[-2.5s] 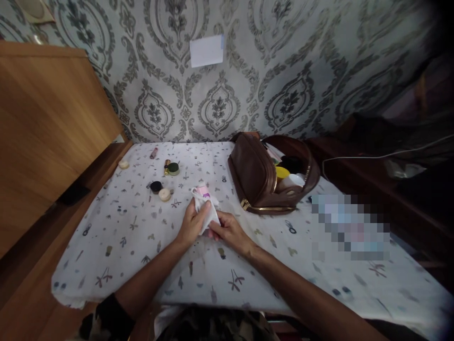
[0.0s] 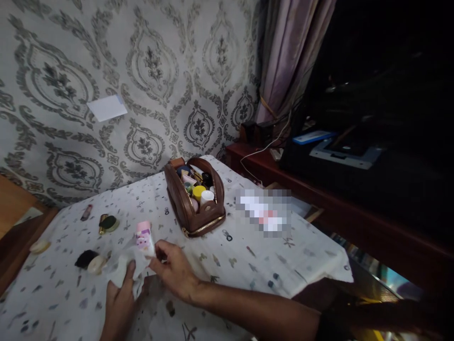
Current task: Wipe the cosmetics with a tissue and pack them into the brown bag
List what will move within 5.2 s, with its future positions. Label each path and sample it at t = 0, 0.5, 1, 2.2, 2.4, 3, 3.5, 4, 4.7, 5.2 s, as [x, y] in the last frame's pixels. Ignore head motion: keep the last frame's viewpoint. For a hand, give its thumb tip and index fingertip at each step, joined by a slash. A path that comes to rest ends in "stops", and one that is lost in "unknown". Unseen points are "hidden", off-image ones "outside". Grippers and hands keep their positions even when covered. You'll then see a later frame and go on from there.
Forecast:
pink and white cosmetic tube: [145, 242] [155, 242] [160, 243] [226, 151] [206, 145] [181, 155] [180, 166] [180, 167] [181, 169] hidden
white tissue: [128, 268] [134, 265] [139, 260] [171, 242] [168, 243] [160, 257] [159, 256] [158, 254] [154, 249] [94, 218]
left hand: [144, 278]/[134, 265] [149, 266]/[143, 265] [156, 258]/[150, 257] [166, 241]/[173, 229] [161, 241]/[170, 234] [155, 255]/[162, 248] [153, 255]/[159, 246] [154, 254]/[161, 247] [151, 254]/[159, 250] [96, 223]/[97, 214]
right hand: [147, 262]/[156, 264] [155, 259]/[168, 263] [171, 266]/[175, 262] [216, 154]/[221, 154] [199, 147]/[207, 140] [177, 158]/[181, 152] [177, 169]/[181, 171] [180, 166]/[180, 171] [179, 170]/[180, 170] unknown

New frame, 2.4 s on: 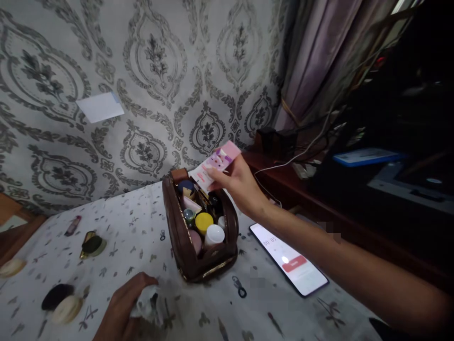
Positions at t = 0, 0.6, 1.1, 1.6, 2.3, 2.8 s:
pink and white cosmetic tube: [215, 165] [182, 170] [179, 182] [179, 184] [180, 187] hidden
white tissue: [151, 306] [143, 312] [143, 308] [141, 305] [135, 301] [69, 243]
left hand: [141, 304]/[157, 285] [135, 311]/[148, 294] [134, 307]/[145, 288] [135, 307]/[147, 291] [129, 311]/[141, 303] [69, 251]/[74, 237]
right hand: [204, 168]/[216, 158] [176, 174]/[182, 166] [176, 186]/[180, 188] [179, 183]/[180, 188] [177, 188]/[178, 190] unknown

